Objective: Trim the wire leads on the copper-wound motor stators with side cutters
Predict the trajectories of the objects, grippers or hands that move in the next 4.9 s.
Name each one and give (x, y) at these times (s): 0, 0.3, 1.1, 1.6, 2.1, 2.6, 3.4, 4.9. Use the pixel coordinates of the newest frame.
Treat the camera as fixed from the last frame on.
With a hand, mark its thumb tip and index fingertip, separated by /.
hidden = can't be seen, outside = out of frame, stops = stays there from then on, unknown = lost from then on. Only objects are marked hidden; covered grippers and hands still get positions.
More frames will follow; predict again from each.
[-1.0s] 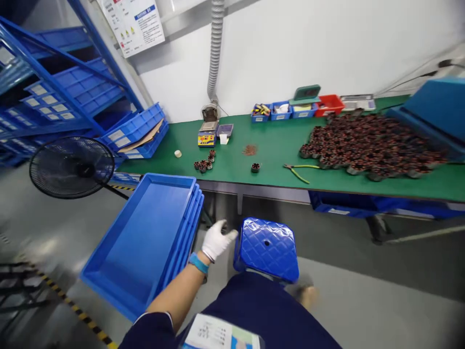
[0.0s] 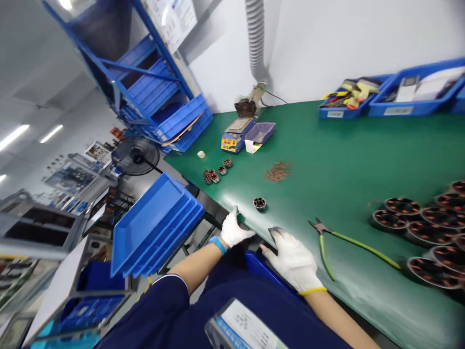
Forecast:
copper-wound motor stator: (259, 204) (263, 204) (270, 209) (271, 207) (274, 209) (275, 211) (270, 203) (265, 201)
right hand: (265, 243)/(271, 231) (258, 205)/(272, 200) (279, 212)/(294, 208) (280, 214)/(283, 219) (287, 220)/(290, 225) (280, 214)/(288, 216) (274, 205)/(283, 217) (270, 204)/(279, 218)

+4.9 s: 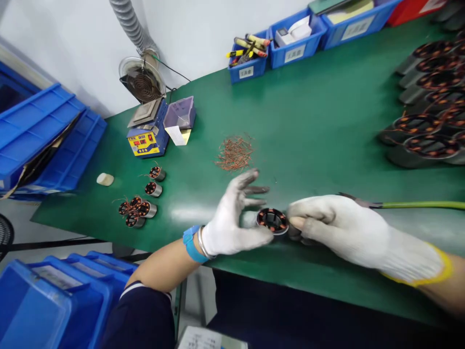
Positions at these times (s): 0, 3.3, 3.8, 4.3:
copper-wound motor stator: (272, 222) (263, 215) stops
green-handled side cutters: (385, 206) (334, 225) (348, 228) (348, 228)
left hand: (284, 239)/(272, 192) (254, 229)/(253, 172) (272, 234)/(256, 175) (268, 233)/(253, 173)
right hand: (284, 223)/(305, 239) (311, 224)/(313, 194) unknown

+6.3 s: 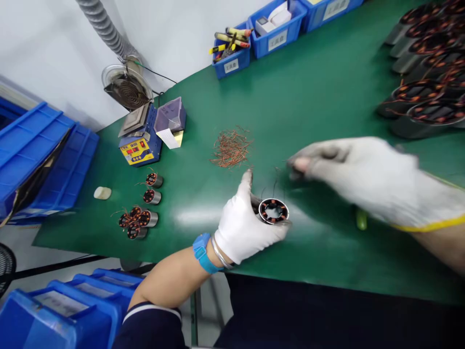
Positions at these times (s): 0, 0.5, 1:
left hand: (290, 222)/(246, 169) (293, 224)/(245, 169) (286, 221)/(253, 186)

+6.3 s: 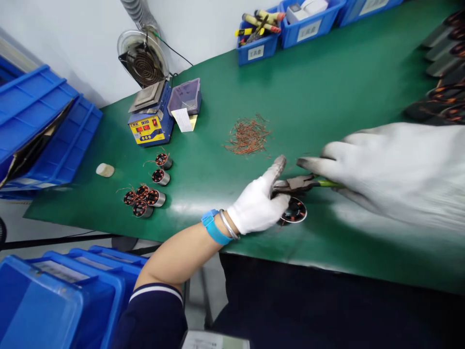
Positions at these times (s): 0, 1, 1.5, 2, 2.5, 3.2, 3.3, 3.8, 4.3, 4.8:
copper-wound motor stator: (292, 210) (283, 209) (340, 155) (409, 89) stops
copper-wound motor stator: (161, 177) (161, 177) (161, 177) (164, 172) (289, 194) (290, 191) (288, 192) (291, 191) (290, 192) (293, 198)
green-handled side cutters: hidden (372, 192) (372, 192) (442, 183) (447, 173) stops
left hand: (292, 196)/(283, 156) (253, 163)/(234, 135) (233, 151)/(206, 125) (177, 177)/(167, 174) (304, 211)/(276, 188) (298, 202)/(285, 174) (298, 204)/(283, 167) (304, 206)/(272, 149) (303, 209)/(284, 158) (300, 205)/(300, 193)

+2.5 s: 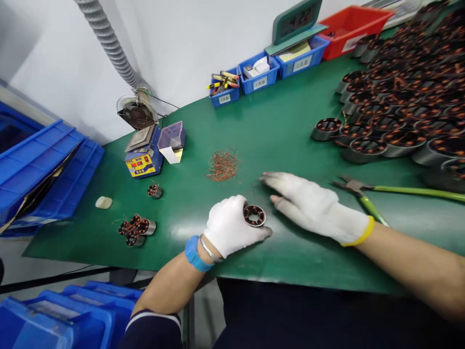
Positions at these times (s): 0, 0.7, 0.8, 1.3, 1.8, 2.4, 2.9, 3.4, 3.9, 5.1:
left hand: (269, 231)/(247, 210) (264, 223)/(253, 198) (264, 224)/(251, 192) (268, 226)/(241, 178) (267, 229)/(251, 185) (264, 226)/(264, 215) (263, 223)/(263, 217) (267, 225)/(267, 220) (264, 223)/(250, 186) (245, 199)/(251, 212)
right hand: (275, 197)/(265, 181) (265, 204)/(272, 206) (265, 201)/(270, 206) (260, 198)/(265, 203) (276, 216)/(274, 193) (286, 218)/(282, 222) (266, 217)/(279, 227) unknown

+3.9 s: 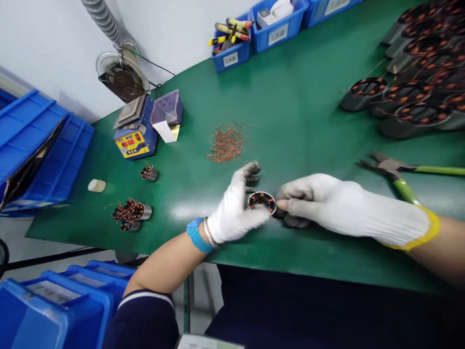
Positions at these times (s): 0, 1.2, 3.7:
left hand: (273, 210)/(257, 168) (255, 183)/(259, 198) (263, 198)/(257, 195)
right hand: (272, 205)/(291, 219) (283, 205)/(295, 215) (272, 202)/(263, 193)

